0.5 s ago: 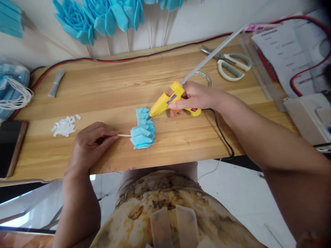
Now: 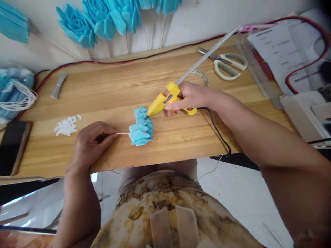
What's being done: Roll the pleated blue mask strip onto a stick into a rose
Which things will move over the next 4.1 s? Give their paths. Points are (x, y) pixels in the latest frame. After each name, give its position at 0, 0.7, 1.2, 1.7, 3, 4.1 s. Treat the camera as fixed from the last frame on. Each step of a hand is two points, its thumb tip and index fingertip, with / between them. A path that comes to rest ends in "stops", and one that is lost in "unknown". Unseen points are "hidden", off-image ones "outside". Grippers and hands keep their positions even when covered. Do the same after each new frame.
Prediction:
right hand: (164, 110)/(168, 113) (165, 103)/(168, 108) (163, 110)/(167, 114) (165, 108)/(168, 113) (162, 106)/(165, 111) (161, 106)/(166, 111)

